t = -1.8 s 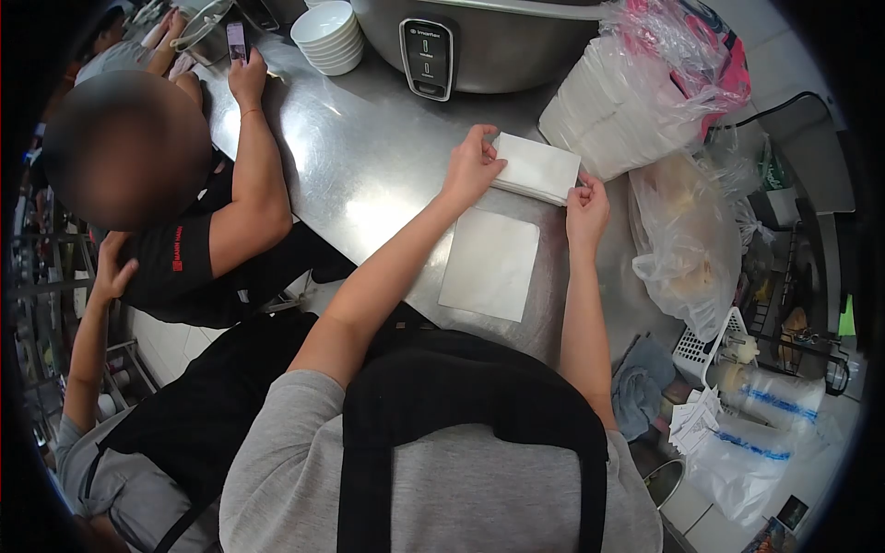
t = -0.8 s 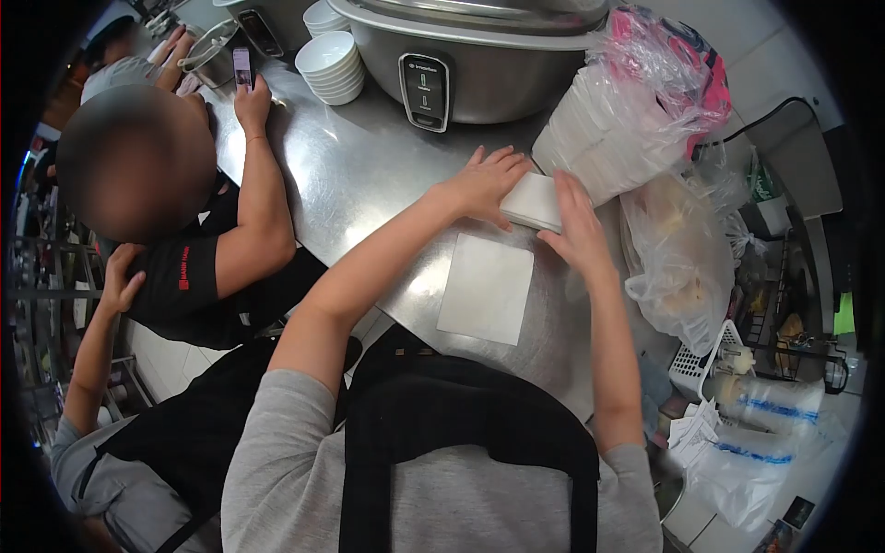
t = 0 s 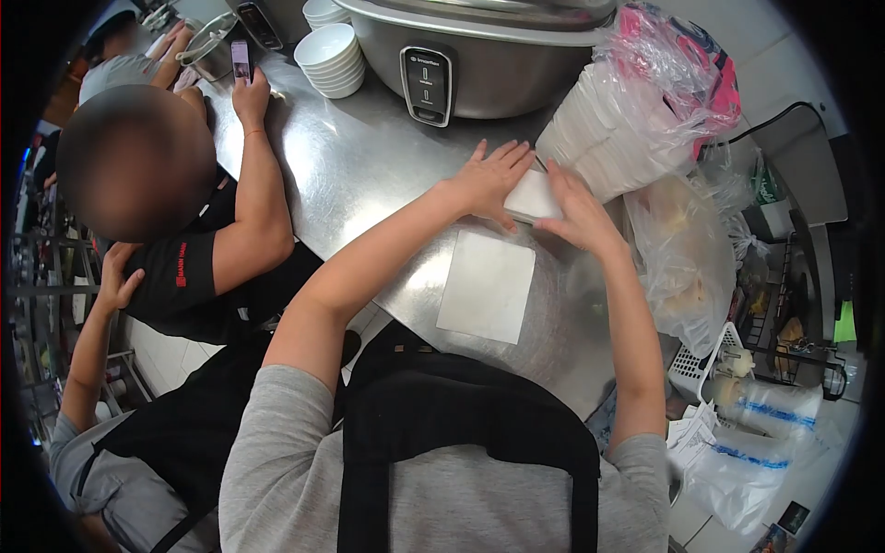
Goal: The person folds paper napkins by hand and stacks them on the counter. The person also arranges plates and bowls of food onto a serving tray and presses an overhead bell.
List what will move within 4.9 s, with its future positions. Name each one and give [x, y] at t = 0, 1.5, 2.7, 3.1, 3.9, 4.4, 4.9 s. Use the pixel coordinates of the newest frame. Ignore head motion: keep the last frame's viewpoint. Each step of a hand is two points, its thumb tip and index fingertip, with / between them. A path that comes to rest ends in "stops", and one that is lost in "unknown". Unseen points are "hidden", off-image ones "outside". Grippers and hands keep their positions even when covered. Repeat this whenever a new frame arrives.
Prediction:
white paper napkin: [487, 285] [487, 285] [492, 271] [490, 269] [496, 269] [466, 283] [538, 185]
left hand: [508, 225]/[530, 153] [450, 328]/[456, 312] [460, 278]/[456, 229] [460, 274]/[457, 227] [483, 317]/[504, 276] [445, 276]/[444, 244] [512, 174]/[494, 134]
right hand: [546, 217]/[549, 157] [508, 325]/[505, 319] [520, 265]/[528, 265] [521, 260]/[531, 263] [512, 319]/[517, 289] [507, 307]/[503, 289] [570, 193]/[582, 181]

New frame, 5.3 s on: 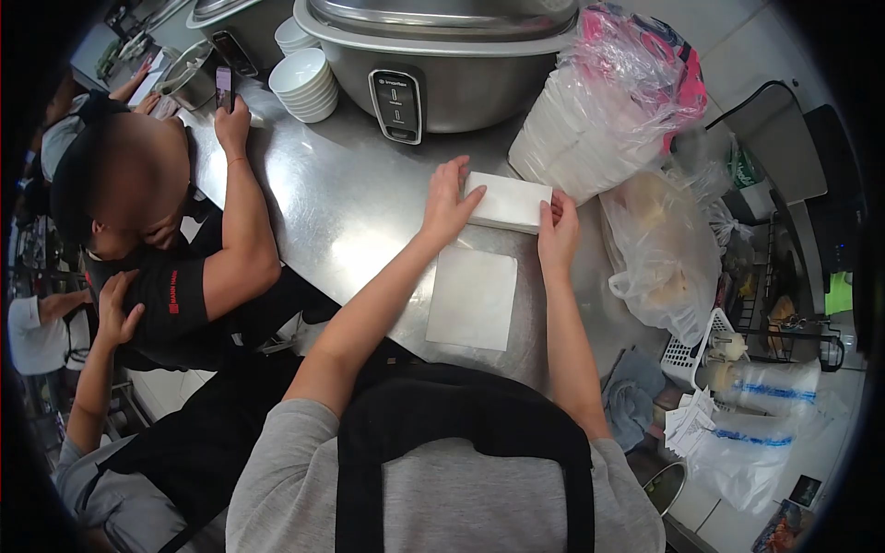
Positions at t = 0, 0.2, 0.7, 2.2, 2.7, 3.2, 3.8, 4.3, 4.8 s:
white paper napkin: [473, 297] [473, 297] [473, 297] [470, 301] [476, 288] stops
left hand: [480, 188]/[463, 155] [468, 176]/[457, 157] [505, 198]/[507, 163] [439, 322]/[452, 303] [451, 294]/[451, 271] [450, 277]/[442, 232] [467, 272]/[470, 236] [497, 296]/[487, 246] [431, 325]/[435, 283]
right hand: [541, 201]/[550, 191] [554, 211]/[558, 201] [516, 201]/[519, 179] [487, 312]/[487, 306] [503, 290]/[505, 289] [507, 264]/[519, 270] [508, 262]/[518, 265] [488, 314]/[496, 285] [507, 311]/[498, 297]

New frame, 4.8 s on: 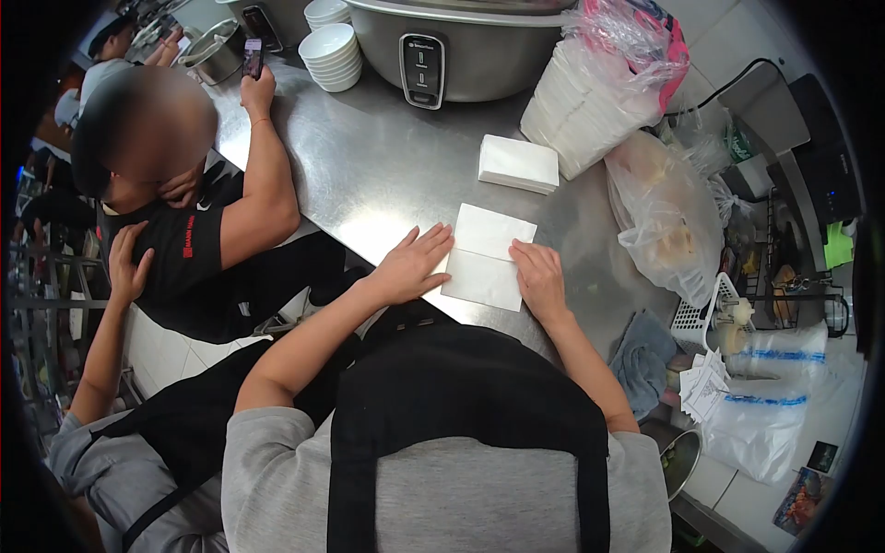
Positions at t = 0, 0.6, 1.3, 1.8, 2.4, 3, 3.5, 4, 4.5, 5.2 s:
white paper napkin: [494, 234] [520, 202] [525, 156] [525, 156] [521, 160] [512, 171] [512, 169] [518, 161] stops
white paper napkin: [484, 279] [484, 279] [484, 279] [484, 279] [484, 279] [484, 279] [484, 279] [484, 279] [488, 246] [487, 252]
left hand: [449, 271]/[453, 231] [495, 195]/[481, 151] [498, 149]/[478, 114] [499, 142]/[482, 126] [503, 189]/[513, 133] [508, 200]/[512, 142] [509, 199]/[506, 142] [483, 316]/[497, 275] [462, 298]/[467, 280] [469, 279]/[466, 269]
right hand: [522, 261]/[514, 246] [547, 207]/[558, 187] [557, 163]/[558, 159] [546, 167]/[556, 155] [536, 188]/[523, 119] [504, 180]/[514, 142] [511, 176]/[517, 142] [520, 191]/[518, 161] [495, 283]/[492, 272] [510, 285]/[509, 278]

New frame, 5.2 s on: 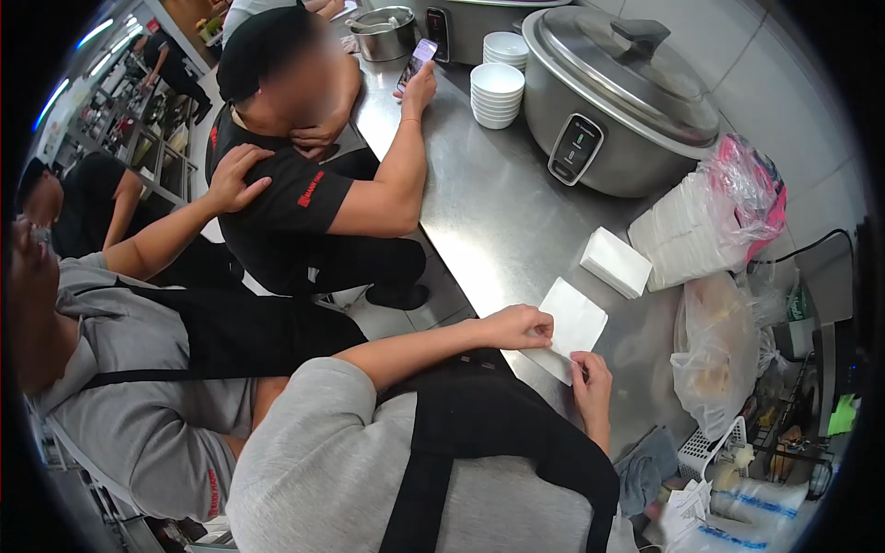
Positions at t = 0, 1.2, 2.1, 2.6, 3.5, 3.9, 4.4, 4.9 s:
white paper napkin: [568, 328] [572, 316] [576, 315] [577, 317] [617, 276] [624, 258] [648, 266] [639, 261]
left hand: [544, 344]/[544, 335] [549, 306]/[559, 269] [566, 301]/[588, 274] [575, 342]/[593, 305] [604, 267]/[606, 257] [605, 242]/[602, 225] [628, 275]/[647, 247] [644, 276]/[663, 256]
right hand: [573, 362]/[575, 356] [599, 320]/[600, 329] [593, 323]/[606, 321] [568, 350]/[583, 327] [642, 297]/[652, 287] [649, 273]/[660, 267] [645, 278]/[663, 273] [620, 453]/[631, 454]

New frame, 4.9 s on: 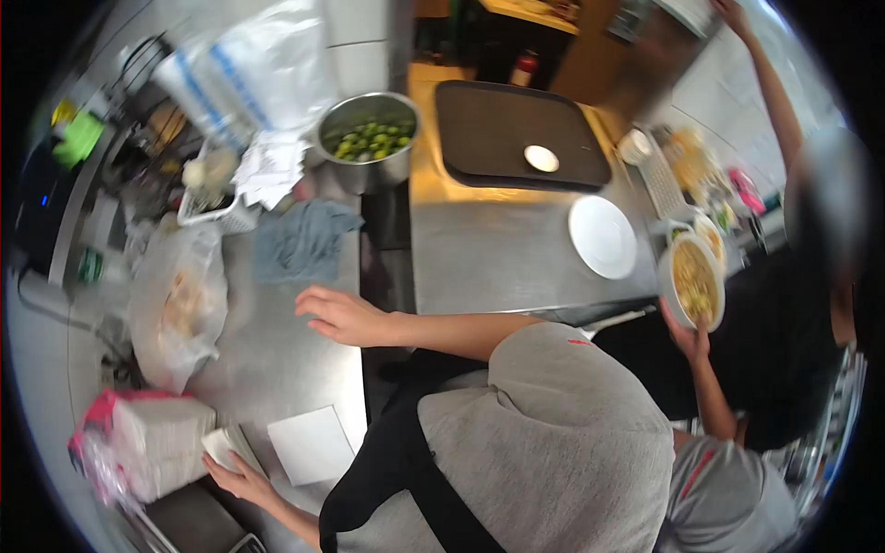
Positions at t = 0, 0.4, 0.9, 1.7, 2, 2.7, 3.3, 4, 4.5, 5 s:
left hand: [228, 447]/[203, 448] [262, 391]/[238, 378] [331, 331]/[315, 308] [499, 274]/[505, 243] [327, 519]/[369, 499] [398, 456]/[450, 448] [278, 448]/[279, 513] [334, 224]/[413, 250] [569, 229]/[565, 214] [569, 222]/[561, 214]
right hand: [313, 325]/[302, 314] [383, 307]/[376, 296] [446, 275]/[438, 264] [510, 252]/[502, 232] [480, 296]/[465, 277] [471, 302]/[469, 289] [469, 307]/[454, 283] [666, 172]/[676, 155] [710, 193]/[707, 191] [730, 182]/[728, 181]

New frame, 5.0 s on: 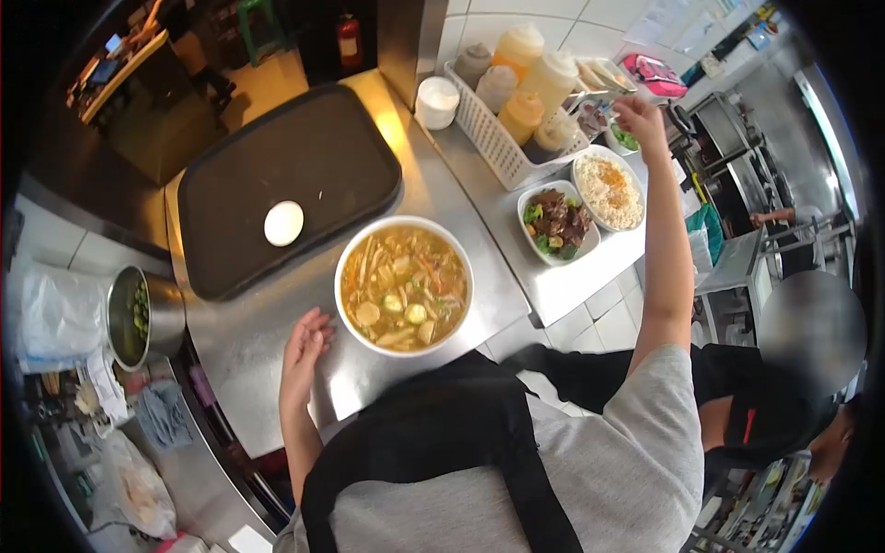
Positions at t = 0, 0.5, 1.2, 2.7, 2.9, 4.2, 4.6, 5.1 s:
left hand: [317, 327]/[317, 306] [303, 350]/[287, 333] [342, 361]/[322, 344] [321, 338]/[307, 318] [334, 341]/[318, 323] [290, 360]/[283, 335] [311, 341]/[303, 324] [283, 316]/[277, 301]
right hand: [614, 100]/[612, 96] [546, 78]/[545, 63] [543, 56]/[540, 55] [559, 75]/[553, 72] [551, 79]/[544, 74] [424, 260]/[416, 251] [489, 233]/[483, 218] [610, 229]/[602, 231]

